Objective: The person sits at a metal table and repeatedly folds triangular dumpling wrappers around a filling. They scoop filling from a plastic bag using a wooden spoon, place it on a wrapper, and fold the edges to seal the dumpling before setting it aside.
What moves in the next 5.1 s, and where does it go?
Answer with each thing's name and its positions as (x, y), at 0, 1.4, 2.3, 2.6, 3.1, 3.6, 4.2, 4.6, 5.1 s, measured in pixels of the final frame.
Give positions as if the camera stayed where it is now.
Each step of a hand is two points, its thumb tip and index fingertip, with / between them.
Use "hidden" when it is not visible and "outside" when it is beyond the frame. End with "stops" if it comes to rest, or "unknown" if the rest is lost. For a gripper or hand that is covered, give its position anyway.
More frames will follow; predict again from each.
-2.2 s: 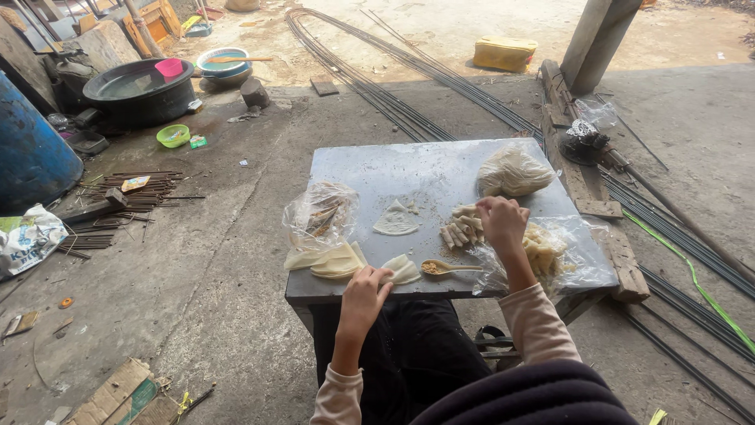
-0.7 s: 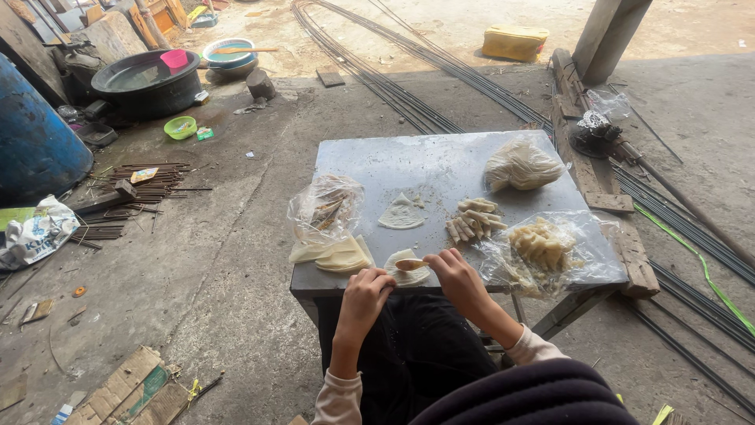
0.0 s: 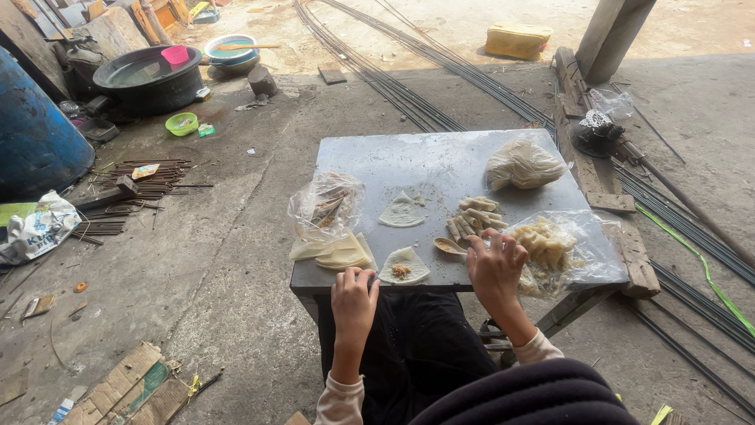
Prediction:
left hand: (378, 281)/(370, 272) (396, 281)/(395, 276) (400, 280)/(399, 275) (401, 285)/(401, 278) (399, 287)/(396, 280) (399, 281)/(396, 276) stops
right hand: (471, 251)/(473, 244) (406, 293)/(407, 281) (406, 277)/(409, 277) stops

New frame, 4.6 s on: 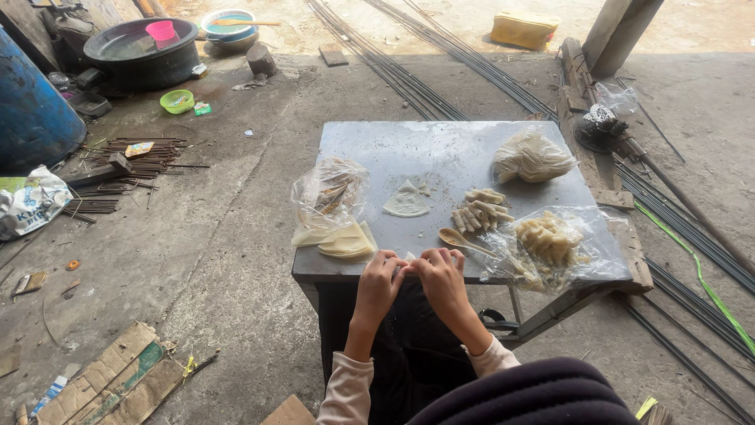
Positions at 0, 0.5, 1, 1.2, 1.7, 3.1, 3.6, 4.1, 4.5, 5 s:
wooden spoon: (461, 241) (461, 241) (461, 241) (461, 241) (461, 241) (461, 241) (461, 241) (457, 238) (384, 182) (340, 181)
triangular dumpling wrapper: (407, 260) (407, 258) (407, 261) (409, 261) (407, 258) (415, 245) (492, 207) hidden hidden hidden
triangular dumpling wrapper: (407, 201) (407, 201) (407, 201) (407, 201) (407, 201) (407, 201) (416, 203) (414, 234) (415, 248) (415, 248)
left hand: (406, 269)/(403, 264) (407, 265)/(404, 260) (408, 265)/(401, 262) (408, 263)/(400, 264) (406, 263)/(401, 258) (408, 234)/(407, 222) (402, 213)/(401, 205) (419, 250)/(416, 248) (416, 263)/(412, 260) (409, 264)/(400, 260)
right hand: (411, 269)/(413, 267) (410, 264)/(412, 262) (412, 265)/(413, 261) (412, 268)/(412, 263) (414, 262)/(411, 258) (421, 251)/(423, 244) (482, 222)/(493, 206) (465, 246)/(473, 243) (393, 177)/(397, 186) (345, 171)/(352, 178)

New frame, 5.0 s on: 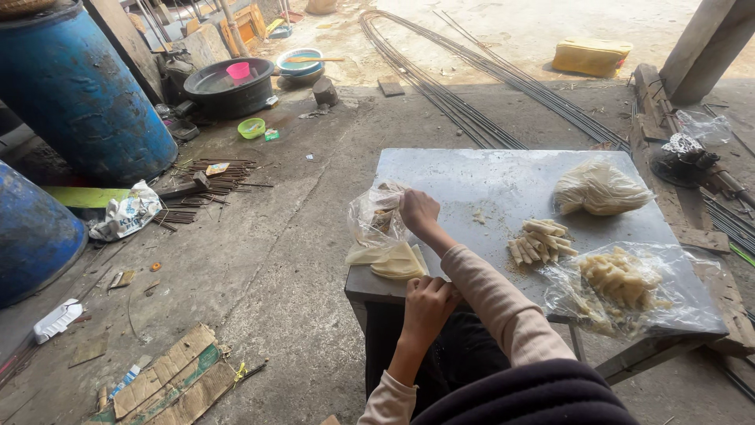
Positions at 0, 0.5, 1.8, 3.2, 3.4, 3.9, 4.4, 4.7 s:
wooden spoon: (396, 204) (446, 231) (495, 278) (519, 279) stops
left hand: (461, 294)/(452, 289) (453, 295)/(440, 275) (451, 291)/(450, 286) (456, 293)/(451, 291) (456, 292)/(454, 287) (456, 287)/(452, 286) (455, 288)/(449, 284) (453, 284)/(448, 281)
right hand: (402, 195)/(408, 202) (459, 225)/(458, 231) (504, 277)/(508, 277) (465, 293)/(467, 291) (462, 289)/(465, 286) (460, 288)/(463, 287) (460, 288)/(460, 279) (462, 285)/(458, 280)

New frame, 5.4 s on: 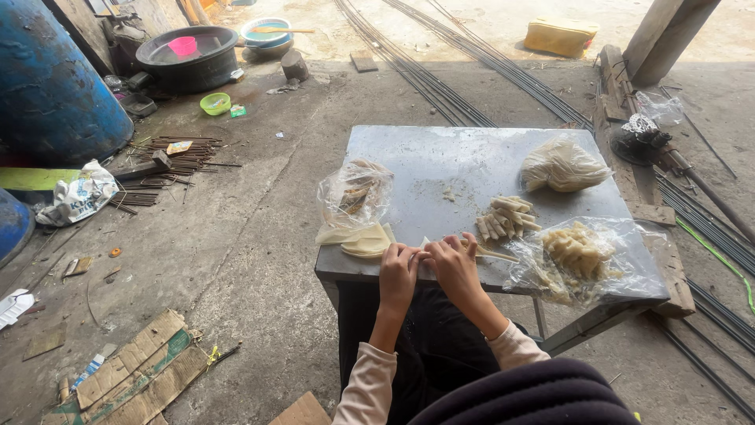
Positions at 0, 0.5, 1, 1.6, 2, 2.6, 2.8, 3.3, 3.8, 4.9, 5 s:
triangular dumpling wrapper: (423, 249) (421, 248) (420, 253) (420, 253) (422, 247) (421, 241) (443, 225) hidden hidden hidden hidden
left hand: (420, 253)/(418, 248) (422, 254)/(418, 251) (421, 256)/(416, 250) (421, 256)/(418, 247) (421, 255)/(418, 244) (419, 254)/(416, 235) (420, 257)/(419, 236) (370, 250)/(364, 240) (363, 246)/(358, 234) (349, 222)/(347, 217) (366, 220)/(364, 214)
right hand: (427, 254)/(426, 248) (430, 254)/(429, 254) (434, 256)/(427, 256) (428, 255)/(426, 251) (429, 252)/(424, 249) (429, 248)/(422, 233) (445, 231)/(440, 225) (524, 215)/(531, 189) (490, 251)/(493, 231) (500, 256)/(504, 239) (497, 255)/(499, 240)

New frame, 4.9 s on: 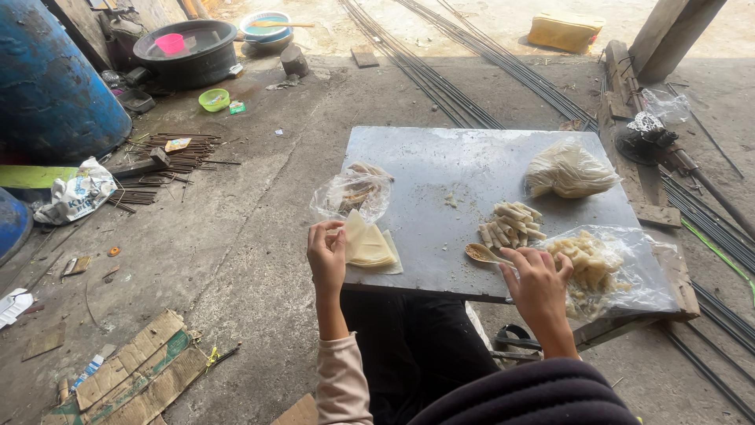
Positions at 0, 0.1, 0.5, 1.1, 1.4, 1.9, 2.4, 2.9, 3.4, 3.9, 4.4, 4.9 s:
triangular dumpling wrapper: (357, 233) (370, 234) (414, 233) (409, 239) (427, 237) (428, 195) stops
triangular dumpling wrapper: hidden hidden hidden (412, 259) (415, 267) (425, 257) (414, 245) (426, 189) (426, 215) stops
triangular dumpling wrapper: hidden hidden hidden hidden hidden hidden hidden hidden (375, 251) (399, 253) (433, 250) (431, 243)
left hand: (345, 230)/(343, 225) (362, 228)/(361, 222) (389, 244)/(390, 236) (408, 243)/(405, 238) (416, 248)/(407, 233) (417, 281)/(417, 260) (411, 250)/(409, 246) (372, 248)/(365, 232) (368, 237)/(361, 233) (394, 241)/(396, 240) (420, 257)/(420, 241) (420, 248)/(415, 233)
right hand: (501, 266)/(504, 248) (497, 265)/(499, 249) (439, 263)/(438, 248) (421, 251)/(424, 249) (431, 228)/(430, 230) (434, 206)/(440, 209) (423, 239)/(421, 223) (426, 194)/(431, 196) (434, 226)/(434, 223) (423, 247)/(416, 217) (438, 229)/(443, 229) (443, 235)/(444, 224)

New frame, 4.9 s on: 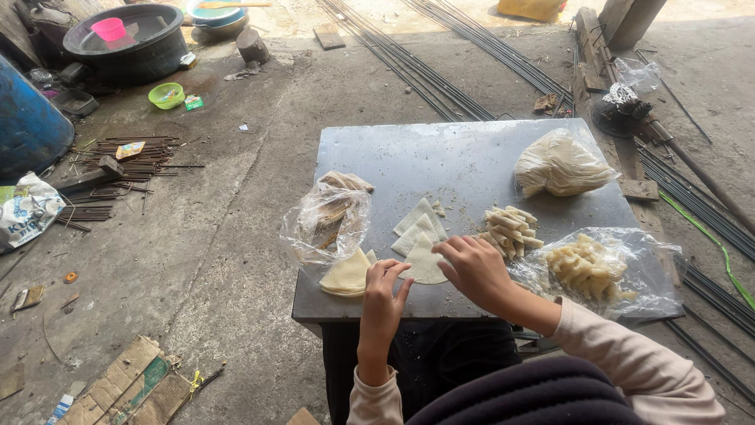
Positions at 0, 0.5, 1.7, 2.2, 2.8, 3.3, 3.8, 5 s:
triangular dumpling wrapper: hidden (354, 268) (354, 268) (350, 268) (410, 293) (415, 278) (430, 277) (433, 283)
left hand: (414, 281)/(407, 264) (363, 275)/(356, 274) (363, 281)/(357, 278) (345, 273)/(342, 273) (403, 279)/(395, 275) (400, 311)/(396, 283) (412, 309)/(411, 303) (419, 292)/(411, 275)
right hand: (439, 262)/(438, 250) (439, 308)/(440, 303) (426, 284)/(423, 278) (426, 291)/(420, 284) (408, 304)/(414, 282) (422, 298)/(420, 290) (434, 314)/(429, 297) (588, 297)/(562, 282)

